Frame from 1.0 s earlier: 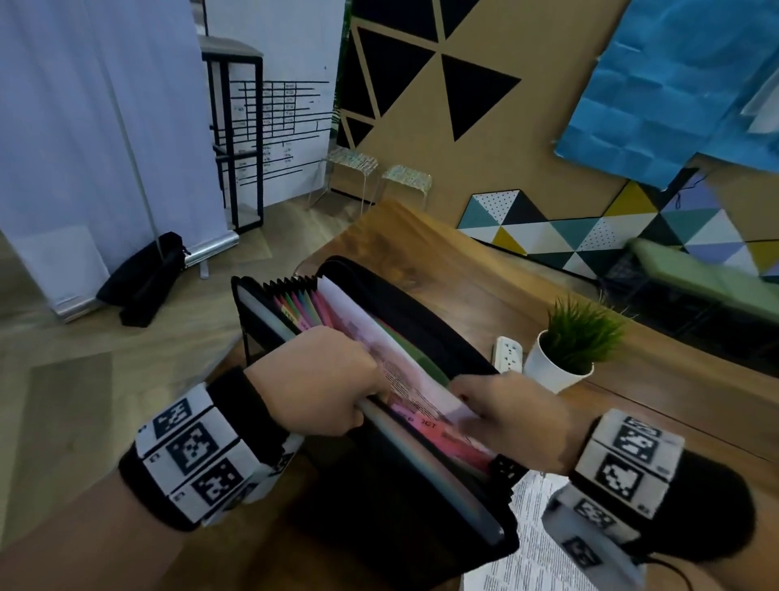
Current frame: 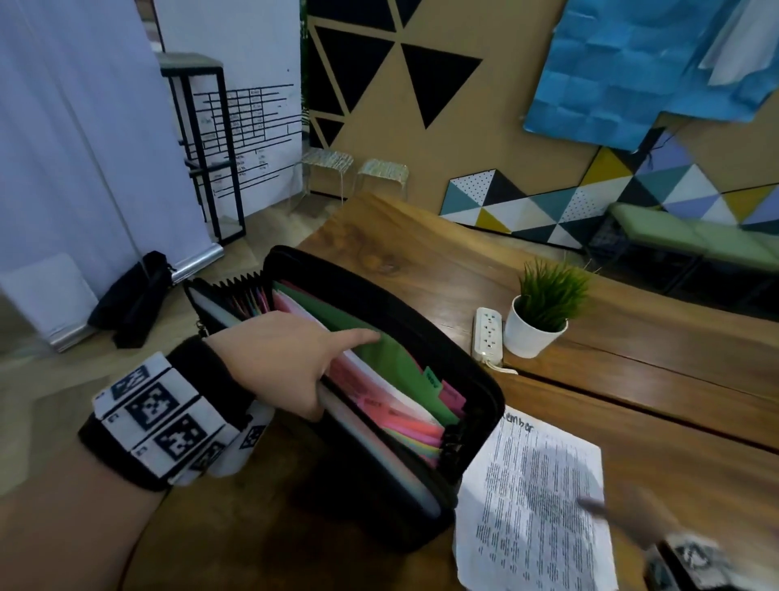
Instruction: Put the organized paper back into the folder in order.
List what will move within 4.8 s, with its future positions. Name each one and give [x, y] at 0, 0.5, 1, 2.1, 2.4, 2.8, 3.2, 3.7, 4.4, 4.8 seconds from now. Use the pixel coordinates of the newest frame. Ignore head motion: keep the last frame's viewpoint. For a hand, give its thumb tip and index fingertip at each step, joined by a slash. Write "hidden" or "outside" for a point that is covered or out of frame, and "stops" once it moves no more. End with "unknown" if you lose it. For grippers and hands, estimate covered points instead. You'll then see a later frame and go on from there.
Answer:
black zippered accordion folder: [353, 396] [352, 397] [356, 396] [367, 401] [364, 410] [363, 398] [362, 404] [363, 418] [355, 409] [351, 401]
printed papers labeled December: [533, 506] [536, 509] [538, 512] [603, 160] [406, 231] [439, 240] [434, 186] [396, 285] [379, 330] [367, 346]
left hand: [325, 411]/[382, 335] [324, 414]/[379, 327] [329, 412]/[363, 366] [348, 375]/[374, 373] [336, 380]/[363, 370] [340, 377]/[371, 373] [340, 379]/[373, 367] [337, 383]/[373, 361] [335, 390]/[366, 364] [342, 382]/[368, 365]

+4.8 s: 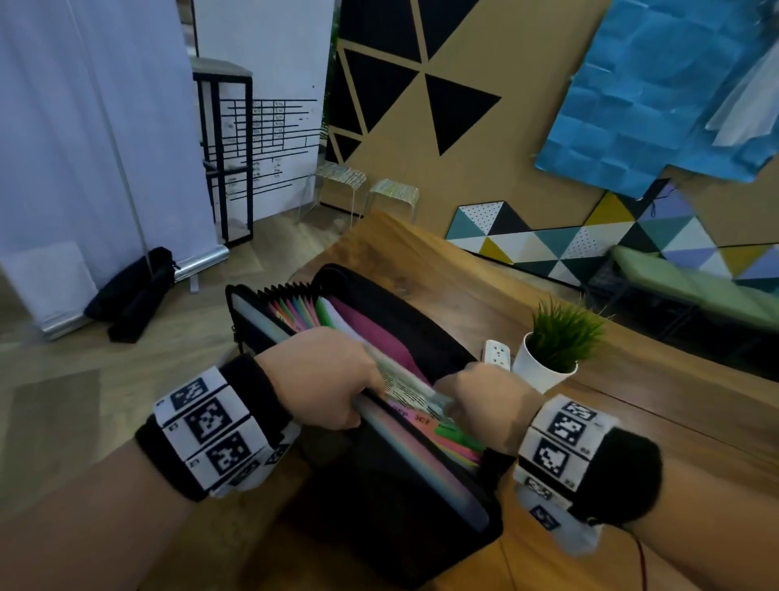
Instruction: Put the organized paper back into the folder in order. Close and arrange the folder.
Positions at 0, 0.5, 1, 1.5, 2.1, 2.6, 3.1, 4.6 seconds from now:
black zippered accordion folder: [377, 433] [377, 428] [402, 443] [380, 496] [389, 514] [386, 511] [384, 494] [407, 473]
left hand: [371, 412]/[396, 396] [363, 420]/[388, 402] [397, 407]/[402, 363] [404, 463]/[356, 413] [391, 541]/[416, 472] [383, 544]/[379, 452] [349, 465]/[334, 420] [384, 513]/[382, 438]
right hand: [447, 401]/[442, 406] [468, 371]/[464, 349] [533, 498]/[508, 426] [475, 572]/[483, 566] [471, 407]/[465, 401] [397, 386]/[375, 375] [403, 382]/[399, 386] outside

